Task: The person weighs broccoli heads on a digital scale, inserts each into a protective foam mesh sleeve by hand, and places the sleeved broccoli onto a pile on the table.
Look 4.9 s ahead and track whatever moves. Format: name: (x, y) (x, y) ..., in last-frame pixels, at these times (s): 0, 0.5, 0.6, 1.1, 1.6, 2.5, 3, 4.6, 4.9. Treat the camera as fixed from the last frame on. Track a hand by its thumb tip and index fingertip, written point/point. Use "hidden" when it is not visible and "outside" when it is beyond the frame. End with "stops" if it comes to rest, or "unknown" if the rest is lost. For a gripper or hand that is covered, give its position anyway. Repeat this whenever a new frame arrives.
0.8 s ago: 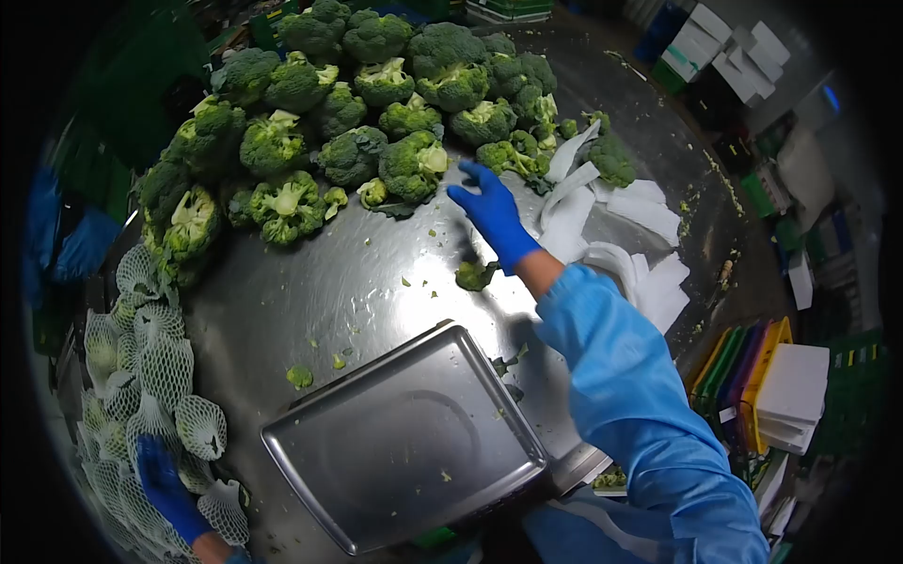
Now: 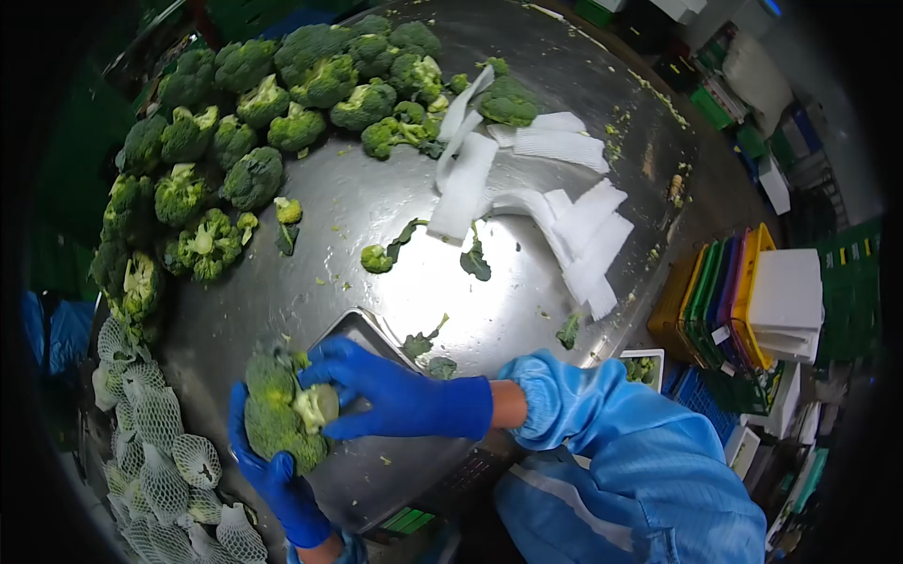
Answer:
large broccoli head: (286, 409) (347, 436) (348, 441) (340, 443) (340, 443) (340, 443) (379, 507) (234, 498) (247, 494)
white foam mesh sleeve: (598, 261) (615, 259) (625, 265) (559, 506) (623, 466) (415, 505) outside (240, 502) (251, 497)
left hand: (284, 453)/(242, 393) (393, 475)/(316, 454) (402, 483)/(323, 462) (551, 475)/(535, 456) (537, 467)/(493, 430) (375, 521)/(360, 511) (316, 524)/(331, 501) (200, 465)/(189, 454) (210, 463)/(206, 444)
right hand: (337, 426)/(311, 369) (592, 302)/(599, 277) (608, 306)/(612, 285) (580, 466)/(571, 433) (508, 439)/(500, 415) (430, 469)/(406, 441) outside/(411, 556) (491, 111)/(527, 76) (507, 96)/(534, 77)

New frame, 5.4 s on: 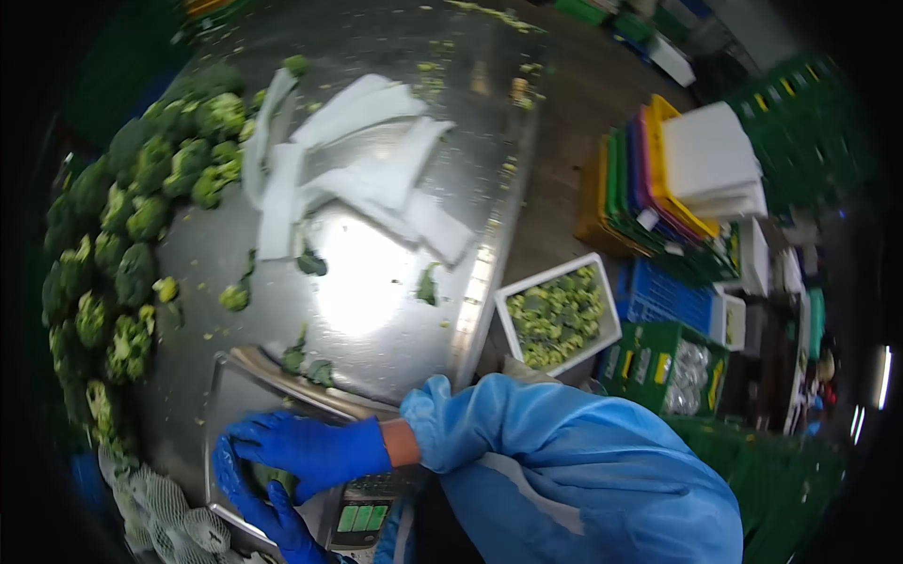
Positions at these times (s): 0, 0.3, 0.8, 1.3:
broccoli head: (271, 477) (308, 462) (331, 462) (355, 461)
white foam mesh sleeve: (437, 226) (419, 216) (377, 348) (418, 411)
left hand: (269, 489)/(222, 452) (304, 475)/(261, 456) (415, 387)/(393, 353) (423, 404)/(406, 374)
right hand: (297, 501)/(230, 450) (427, 267)/(441, 221) (423, 405)/(413, 393) (442, 363)/(432, 321)

